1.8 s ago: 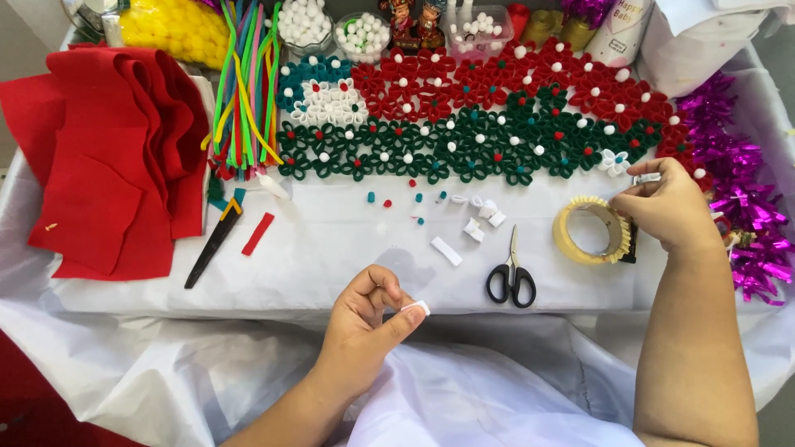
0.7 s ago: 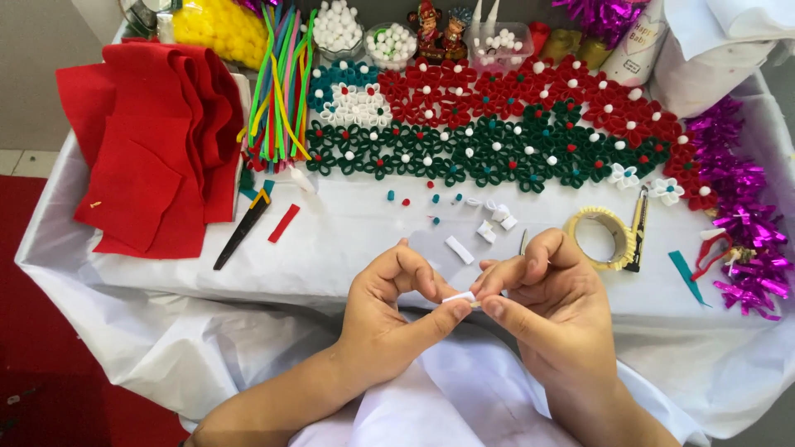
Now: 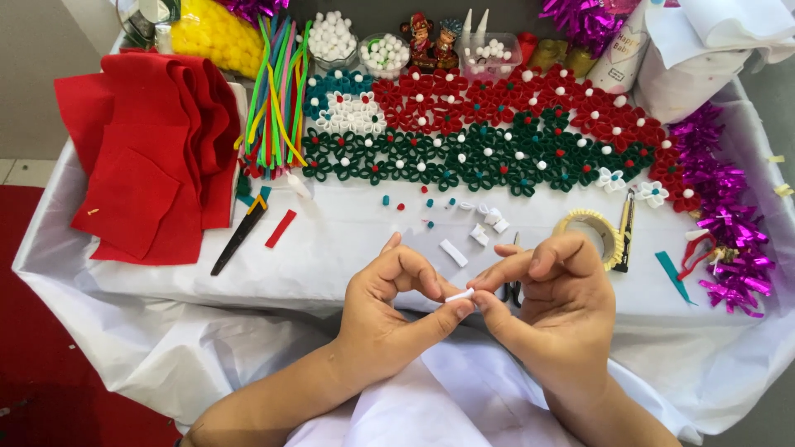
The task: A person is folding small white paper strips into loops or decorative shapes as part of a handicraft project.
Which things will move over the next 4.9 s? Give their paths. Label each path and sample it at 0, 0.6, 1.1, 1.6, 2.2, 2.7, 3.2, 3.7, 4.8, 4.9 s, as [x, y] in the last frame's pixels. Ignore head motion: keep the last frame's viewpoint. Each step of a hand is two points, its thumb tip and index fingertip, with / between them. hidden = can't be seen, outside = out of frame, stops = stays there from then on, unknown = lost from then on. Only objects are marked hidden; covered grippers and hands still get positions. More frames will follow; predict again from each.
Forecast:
small white strip: [460, 296] [464, 289] [469, 310] [470, 328] [469, 364] [459, 304] [499, 248] [497, 214] hidden hidden
small white strip: [453, 253] [453, 253] [453, 253] [453, 253] [453, 253] [453, 253] [453, 253] [453, 253] [439, 260] [432, 259]
left hand: [467, 304]/[429, 297] [466, 298]/[464, 281] [467, 315]/[460, 310] [466, 329]/[461, 335] [453, 344]/[468, 353] [455, 306]/[430, 275] [433, 293]/[407, 233] [407, 276]/[408, 251] [444, 267]/[433, 234] [436, 263]/[422, 231]
right hand: [474, 296]/[538, 273] [477, 305]/[544, 287] [483, 316]/[546, 326] [480, 339]/[551, 315] [471, 361]/[502, 289] [470, 310]/[475, 298] [507, 252]/[514, 259] [506, 223]/[505, 217] [457, 268]/[460, 278] [468, 261]/[470, 271]

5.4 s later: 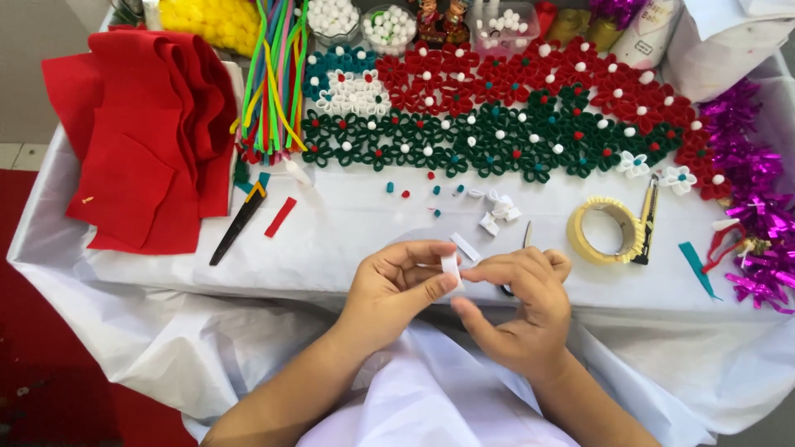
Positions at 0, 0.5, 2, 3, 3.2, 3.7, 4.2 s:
small white strip: [451, 269] [462, 279] [458, 282] [471, 317] [459, 321] [424, 307] [443, 305]
left hand: [451, 282]/[452, 251] [458, 284]/[462, 268] [454, 286]/[459, 278] [469, 315]/[475, 310] [463, 319]/[464, 327] [428, 305]/[428, 304] [445, 307]/[445, 305]
right hand: [458, 292]/[470, 280] [475, 287]/[487, 288] [475, 329]/[474, 278] [484, 338]/[471, 298] [452, 331]/[450, 307] [609, 221]/[608, 199] [641, 201]/[637, 173]

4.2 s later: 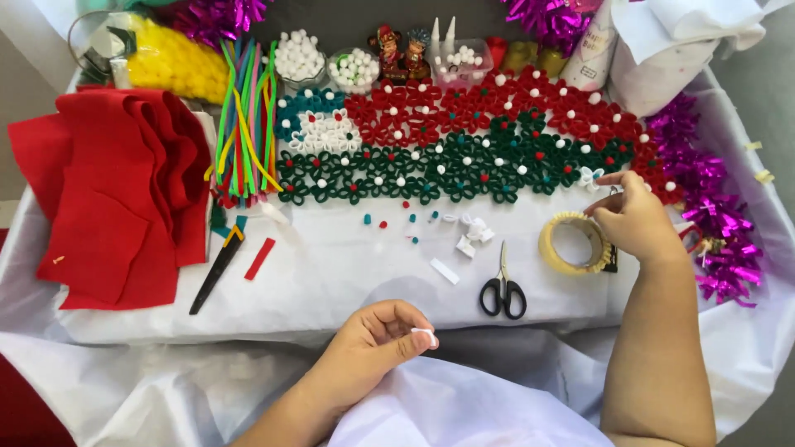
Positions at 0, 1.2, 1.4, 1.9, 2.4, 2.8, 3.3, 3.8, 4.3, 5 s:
small white strip: [425, 335] [465, 294] [469, 296] [469, 301] [468, 307] [469, 312] [459, 340] [463, 343] hidden hidden
left hand: [428, 335]/[428, 334] [465, 299]/[465, 286] [471, 302]/[472, 290] [472, 312]/[471, 299] [468, 313]/[462, 305] [467, 320]/[462, 320] [459, 334]/[455, 317] [462, 344]/[448, 322] [448, 312]/[416, 258] [441, 272]/[437, 269]
right hand: [603, 213]/[597, 186] [502, 309]/[553, 282] [492, 303]/[539, 280] [481, 302]/[541, 285] [483, 306]/[543, 287] [479, 313]/[549, 300] [470, 343]/[530, 278] [483, 344]/[488, 324] [503, 244]/[508, 253] [475, 252]/[469, 231]

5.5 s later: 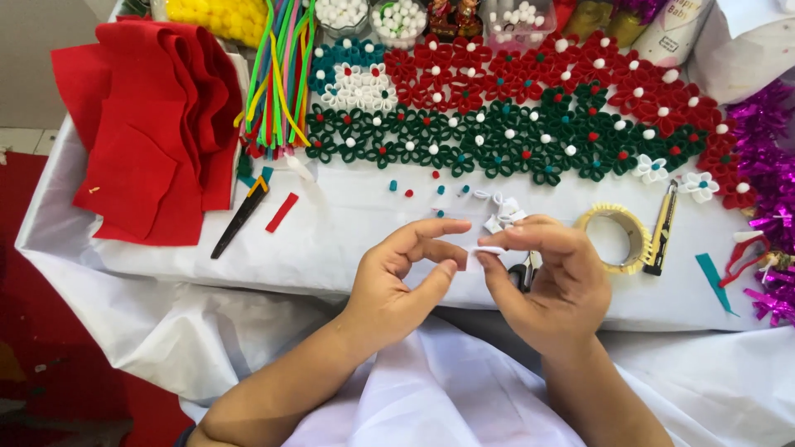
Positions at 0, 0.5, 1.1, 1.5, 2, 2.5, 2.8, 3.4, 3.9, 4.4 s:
small white strip: [488, 251] [468, 270] [468, 275] [472, 274] [479, 267] [461, 272] [463, 271] [458, 272] [467, 275] [471, 289]
left hand: [460, 269]/[465, 223] [474, 279]/[466, 248] [478, 283]/[465, 259] [484, 295]/[465, 252] [475, 274]/[468, 260] [462, 278]/[434, 274] [463, 278]/[436, 275] [459, 277]/[433, 275] [468, 281]/[438, 280] [475, 298]/[441, 289]
right hand: [472, 257]/[506, 236] [473, 272]/[481, 250] [484, 283]/[498, 240] [489, 269]/[520, 232] [487, 266]/[520, 229] [665, 212]/[675, 183] [633, 204]/[649, 174] [632, 206]/[646, 173] [541, 261]/[595, 236] [493, 291]/[537, 266]

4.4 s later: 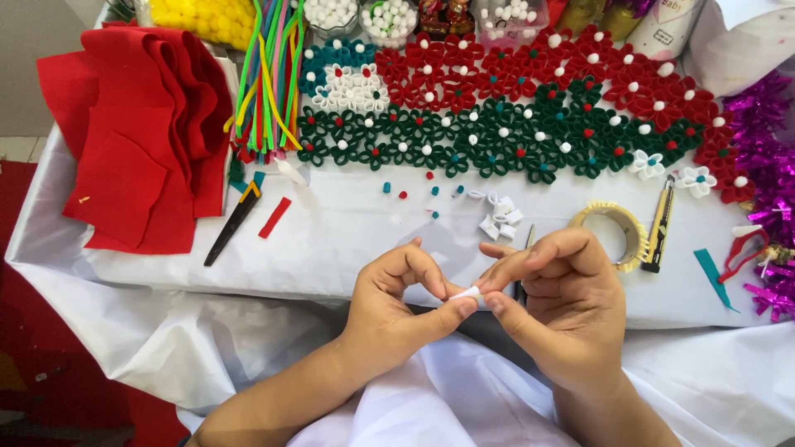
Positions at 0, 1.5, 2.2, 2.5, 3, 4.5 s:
small white strip: [466, 294] [460, 297] [470, 307] [467, 319] [459, 347] [508, 219]
left hand: [471, 302]/[436, 295] [467, 308]/[463, 294] [467, 308]/[460, 316] [459, 319]/[463, 332] [437, 346]/[440, 370] [397, 240]/[380, 223]
right hand: [488, 296]/[532, 269] [481, 306]/[533, 274] [477, 310]/[545, 292] [475, 328]/[557, 298] [475, 344]/[537, 300] [524, 216]/[525, 217]

